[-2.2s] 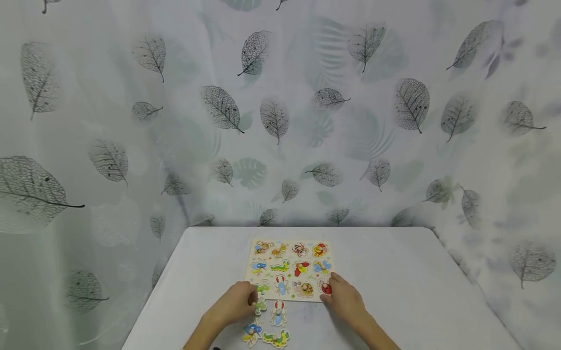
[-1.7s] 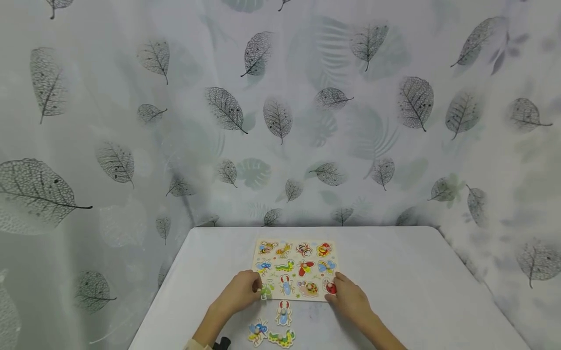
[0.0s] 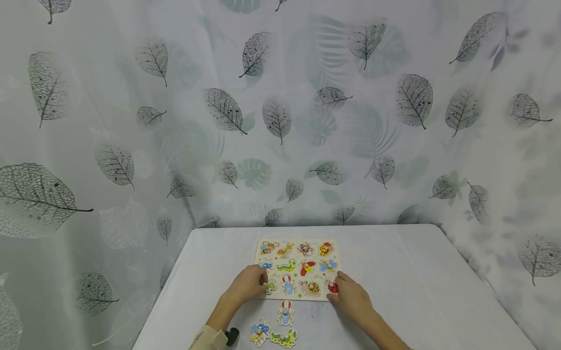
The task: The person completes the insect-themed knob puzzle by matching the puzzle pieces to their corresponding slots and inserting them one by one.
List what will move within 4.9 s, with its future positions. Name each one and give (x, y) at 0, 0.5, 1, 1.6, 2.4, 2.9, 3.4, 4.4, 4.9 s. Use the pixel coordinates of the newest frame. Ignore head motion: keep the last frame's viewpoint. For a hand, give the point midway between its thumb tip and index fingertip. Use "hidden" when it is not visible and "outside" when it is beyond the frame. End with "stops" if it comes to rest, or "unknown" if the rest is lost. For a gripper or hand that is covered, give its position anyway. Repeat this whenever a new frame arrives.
left hand: (268, 287) (268, 285) (267, 287) (268, 288) (266, 289) (278, 296) (289, 313) (289, 315) (291, 310)

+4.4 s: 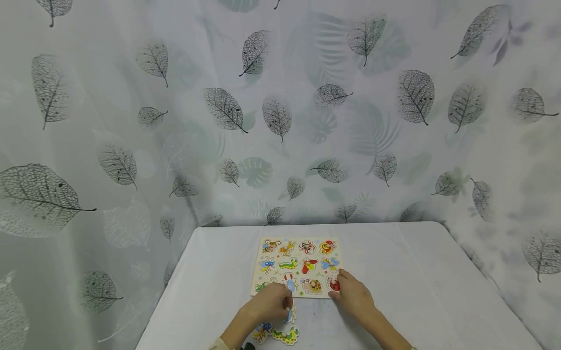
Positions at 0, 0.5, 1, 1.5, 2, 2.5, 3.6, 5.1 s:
blue stag beetle puzzle piece with red pincers: (289, 314) (293, 308) (289, 290) (290, 286) stops
left hand: (291, 313) (293, 307) (289, 289) (290, 283) (291, 281) (292, 282) (292, 283) (291, 337)

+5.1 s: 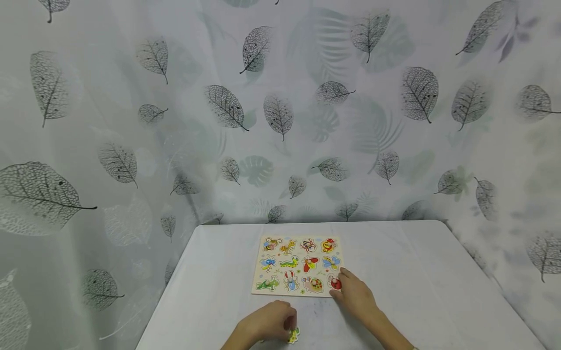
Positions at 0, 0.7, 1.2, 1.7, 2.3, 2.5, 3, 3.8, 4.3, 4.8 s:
green caterpillar puzzle piece: (292, 335) (293, 334) (287, 310) (282, 279) (289, 264) stops
left hand: (292, 336) (290, 336) (285, 314) (280, 280) (283, 268) (284, 266) (288, 264) (292, 264) stops

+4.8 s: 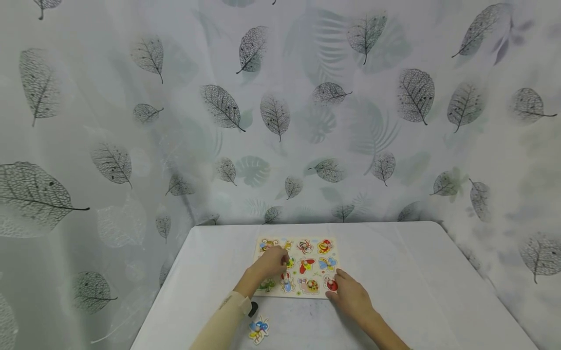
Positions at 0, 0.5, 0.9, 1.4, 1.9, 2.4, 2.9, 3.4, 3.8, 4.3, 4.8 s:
blue and yellow fly puzzle piece: (259, 331) (259, 331) (259, 331) (259, 331) (259, 331) (259, 331) (263, 330) (261, 315) (259, 295) (259, 282) (260, 271)
left hand: (289, 266) (287, 267) (287, 269) (287, 277) (277, 311) (264, 333) (260, 333) (259, 317) (257, 299) (258, 284) (259, 273)

